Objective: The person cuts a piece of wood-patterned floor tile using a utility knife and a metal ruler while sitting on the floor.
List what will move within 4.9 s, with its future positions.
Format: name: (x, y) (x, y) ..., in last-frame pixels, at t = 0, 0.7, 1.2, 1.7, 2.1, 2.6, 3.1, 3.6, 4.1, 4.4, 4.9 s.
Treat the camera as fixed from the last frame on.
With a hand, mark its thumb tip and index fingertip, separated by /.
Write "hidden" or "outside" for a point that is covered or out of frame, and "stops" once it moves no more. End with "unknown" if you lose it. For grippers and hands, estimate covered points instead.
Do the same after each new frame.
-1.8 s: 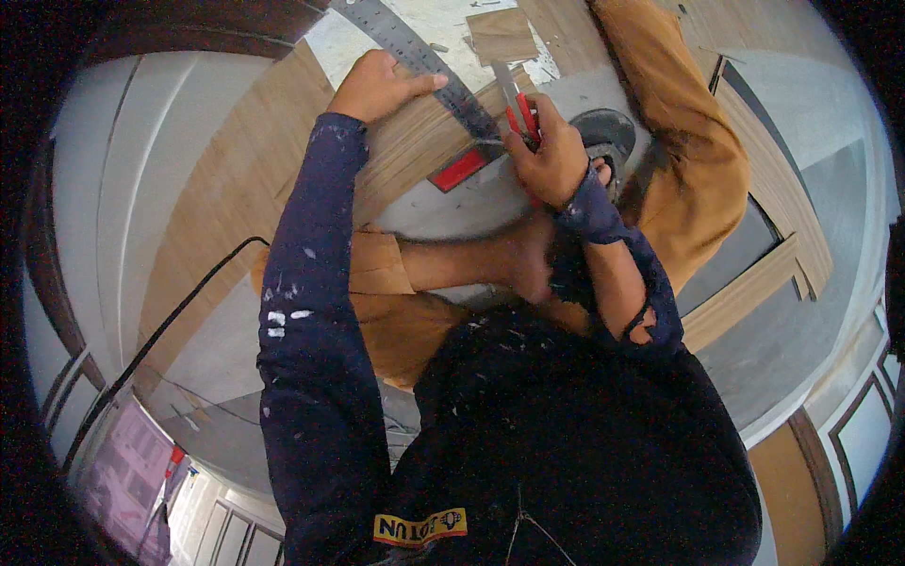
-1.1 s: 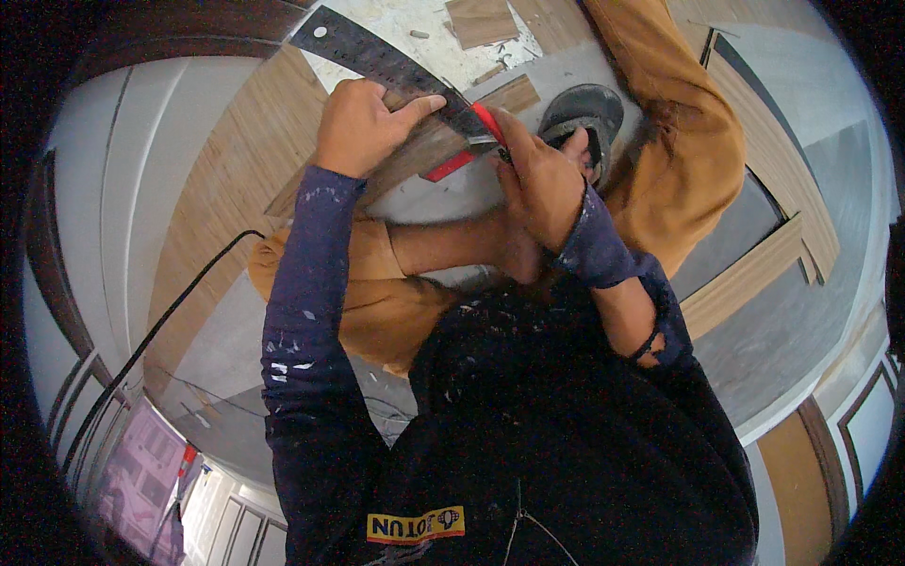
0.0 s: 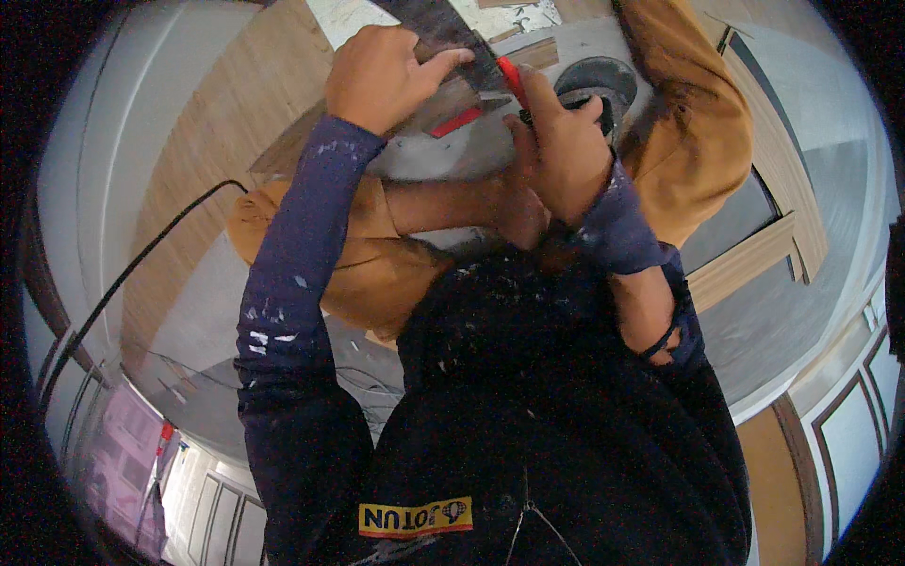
red utility knife: (509, 74) (523, 63) (509, 65) (505, 62) (515, 71) (502, 59) (503, 71) (516, 67) (556, 42) (508, 47) (519, 48)
metal try square with red handle: (458, 45) (465, 39) (466, 46) (464, 42) (465, 41) (465, 41) (462, 37) (467, 39) (463, 35) (389, 8) (415, 3)
notched wood-patterned floor tile: (413, 110) (414, 107) (417, 115) (412, 113) (412, 108) (413, 111) (411, 105) (422, 102) (409, 105) (364, 74) (385, 67)
left hand: (467, 59)/(401, 69) (473, 53)/(409, 60) (475, 59)/(405, 64) (470, 53)/(408, 61) (470, 50)/(407, 58) (474, 55)/(407, 65) (464, 41)/(401, 49) (473, 50)/(405, 58) (469, 46)/(404, 46) (375, 5)/(330, 15) (403, 1)/outside
right hand: (519, 124)/(523, 77) (544, 118)/(544, 66) (525, 128)/(529, 74) (525, 126)/(521, 66) (535, 132)/(535, 76) (522, 118)/(522, 67) (528, 131)/(525, 73) (534, 129)/(528, 60) (526, 90)/(558, 61) (458, 84)/(505, 63) (464, 75)/(501, 66)

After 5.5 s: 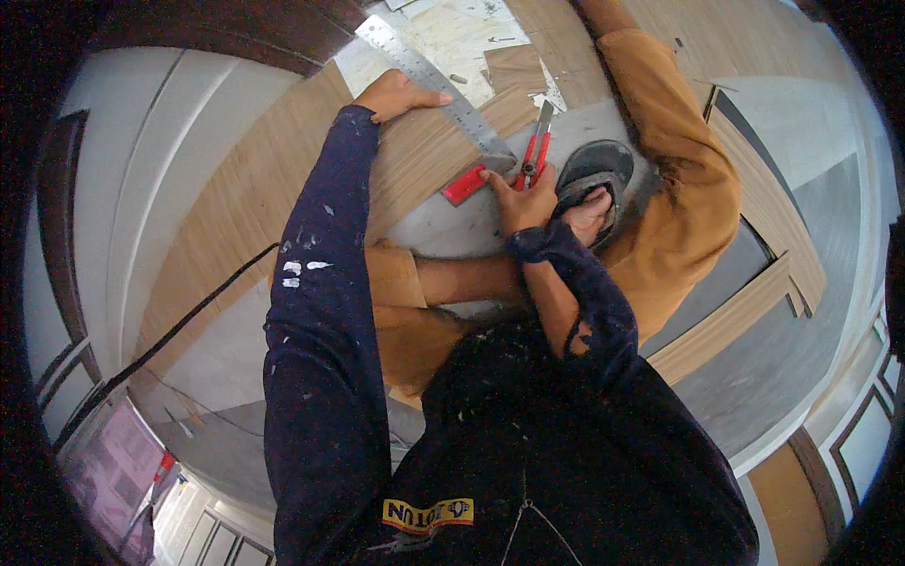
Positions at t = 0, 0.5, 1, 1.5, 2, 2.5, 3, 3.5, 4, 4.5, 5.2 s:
red utility knife: (537, 146) (490, 146) (633, 67) (551, 99) (505, 135) (502, 134) (504, 133) (506, 131) (503, 132) (487, 125) (481, 119)
left hand: (445, 105)/(422, 101) (461, 106)/(450, 92) (448, 106)/(418, 92) (453, 111)/(433, 91) (445, 114)/(430, 98) (443, 114)/(429, 91) (440, 114)/(424, 102) stops
right hand: (485, 173)/(529, 171) (487, 180)/(511, 168) (601, 98)/(609, 81) (527, 136)/(535, 130) (493, 172)/(507, 156) (490, 170)/(502, 154) (488, 170)/(502, 152) (489, 166)/(505, 151) (493, 164)/(512, 153) (492, 157)/(507, 142) (486, 145)/(501, 132)

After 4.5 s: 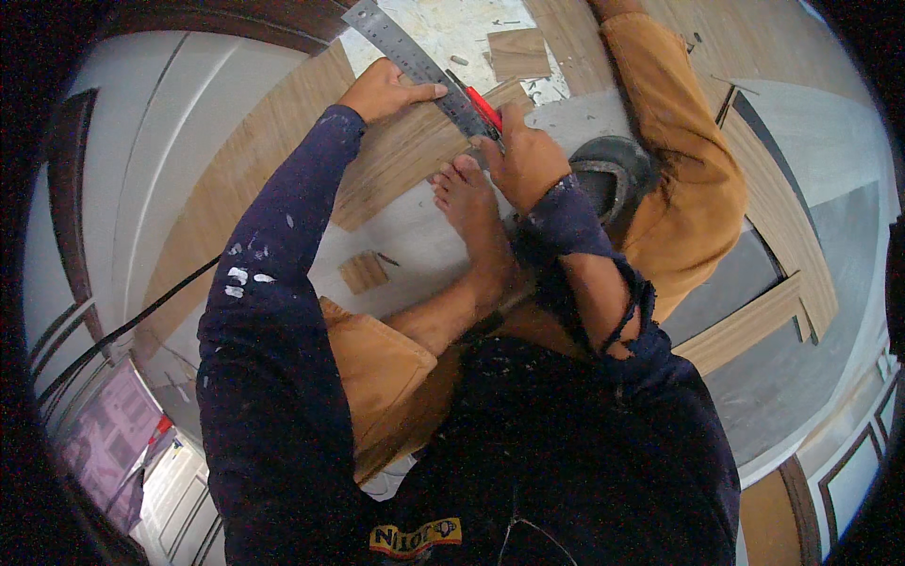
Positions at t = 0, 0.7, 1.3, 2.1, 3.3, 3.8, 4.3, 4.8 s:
red utility knife: (481, 106) (474, 99) (483, 95) (516, 104) (566, 87) stops
left hand: (445, 94)/(434, 83) (444, 89)/(430, 79) (455, 87)/(433, 85) (442, 92)/(437, 71) (441, 93)/(435, 78) (441, 95)/(433, 83) (440, 92)/(435, 80) (437, 75)/(443, 72)
right hand: (485, 138)/(502, 125) (477, 126)/(495, 114) (485, 112)/(508, 109) (498, 138)/(515, 128) (526, 98)/(547, 100) stops

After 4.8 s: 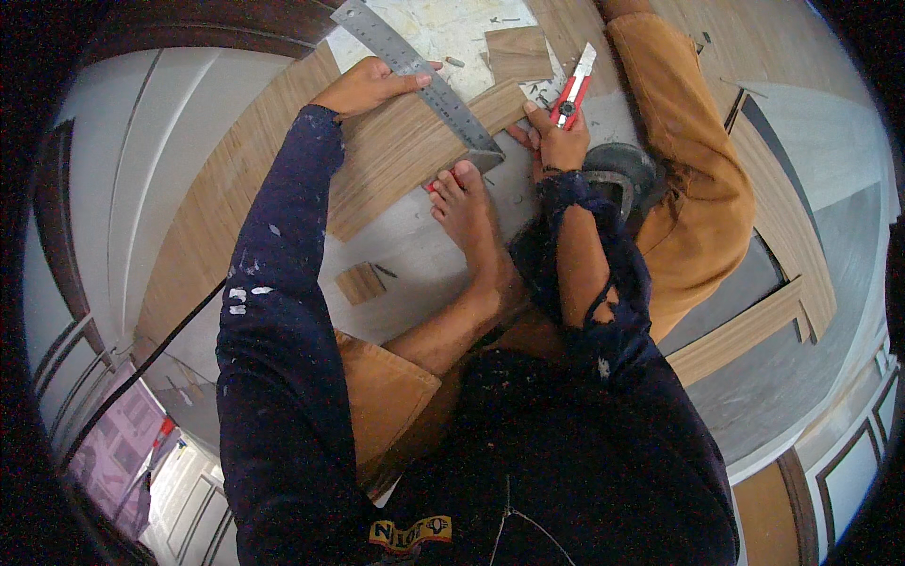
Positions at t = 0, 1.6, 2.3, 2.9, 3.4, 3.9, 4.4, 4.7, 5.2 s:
red utility knife: (574, 91) (571, 91) (569, 92) (569, 94) (565, 92) (576, 93) (577, 94) (572, 91) (508, 108)
left hand: (429, 80)/(436, 75) (427, 81)/(389, 100) (439, 80)/(412, 98) (440, 78)/(435, 80) (436, 80)/(433, 78) (437, 83)/(430, 91) (440, 82)/(431, 86) stops
right hand: (528, 106)/(549, 105) (531, 106)/(551, 113) (530, 111)/(549, 116) (531, 116)/(548, 120) (530, 116)/(545, 118) (534, 112)/(551, 117) (534, 113)/(552, 120) (533, 114)/(547, 118) (509, 142)/(524, 123)

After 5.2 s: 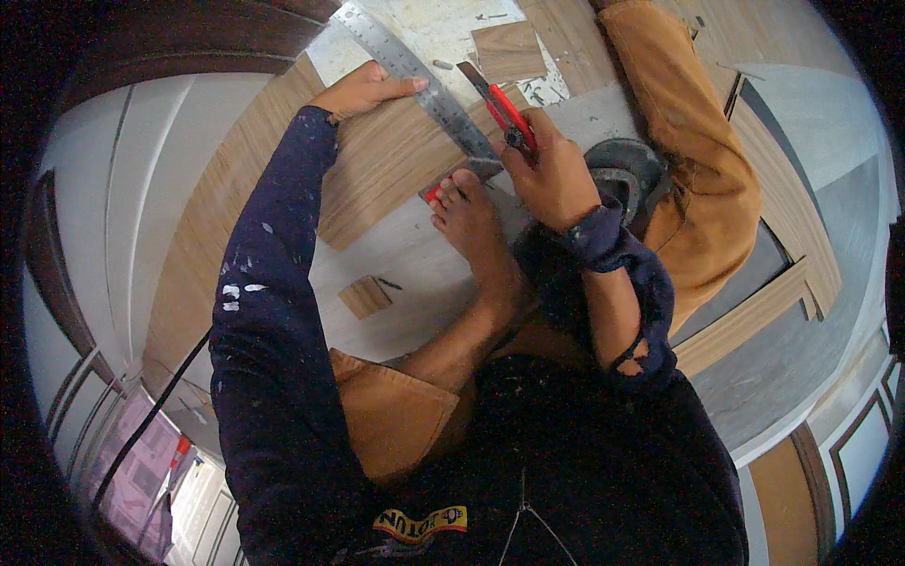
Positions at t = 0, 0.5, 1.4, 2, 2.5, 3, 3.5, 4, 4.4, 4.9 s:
red utility knife: (502, 110) (512, 110) (459, 98) (464, 101) (468, 103) (467, 106) (468, 106) (470, 106) (471, 108) (483, 124)
metal try square with red handle: (431, 91) (434, 91) (431, 87) (441, 90) (450, 93) (453, 96) (453, 101) stops
left hand: (428, 88)/(426, 93) (433, 75)/(421, 96) (429, 81)/(421, 88) (435, 80)/(417, 85) (439, 84)/(452, 65) (434, 82)/(446, 78) (438, 80)/(443, 77) (436, 80)/(442, 76) (435, 77)/(446, 75) (437, 78)/(442, 65)
right hand: (506, 146)/(520, 125) (508, 141)/(523, 128) (474, 128)/(467, 86) (487, 143)/(466, 93) (498, 151)/(474, 97) (499, 157)/(470, 100) (492, 166)/(473, 103) (506, 164)/(476, 109) (505, 164)/(479, 111) (511, 171)/(490, 122)

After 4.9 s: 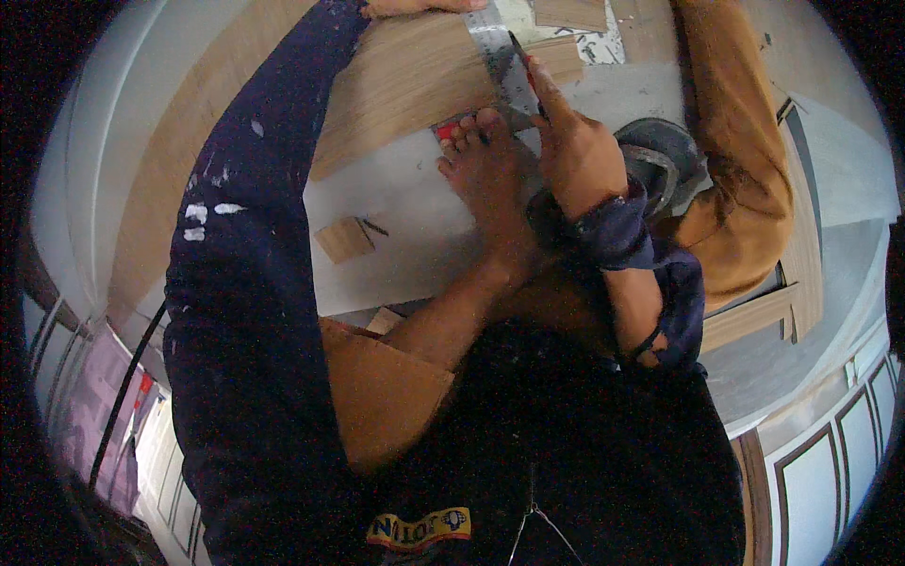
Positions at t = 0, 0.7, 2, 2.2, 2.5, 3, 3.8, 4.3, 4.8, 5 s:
red utility knife: (527, 65) (615, 31) (595, 32) (600, 41) (582, 43) (569, 51) (508, 78) (572, 48) (584, 48) (584, 56)
metal try square with red handle: (493, 38) (494, 28) (478, 26) (479, 28) (478, 27) (471, 30) (471, 29) (464, 31) (472, 40) (474, 39)
notched wood-patterned floor tile: (430, 85) (440, 81) (431, 87) (432, 88) (426, 80) (421, 76) (397, 76) (407, 70) stops
left hand: (483, 3)/outside (489, 9)/(473, 12) (471, 10)/(488, 9) (479, 11)/(478, 10) (476, 16)/(436, 18) (463, 14)/(432, 12) (430, 140)/(436, 93) (439, 147)/(432, 116) (443, 160)/(429, 130) (446, 160)/(434, 129)
right hand: (546, 123)/(537, 64) (589, 51)/(618, 45) (560, 62)/(566, 55) (564, 53)/(565, 49) (556, 71)/(567, 67) (542, 88)/(562, 75) (502, 121)/(524, 104) (551, 76)/(572, 71) (554, 81)/(574, 73) (558, 90)/(576, 79)

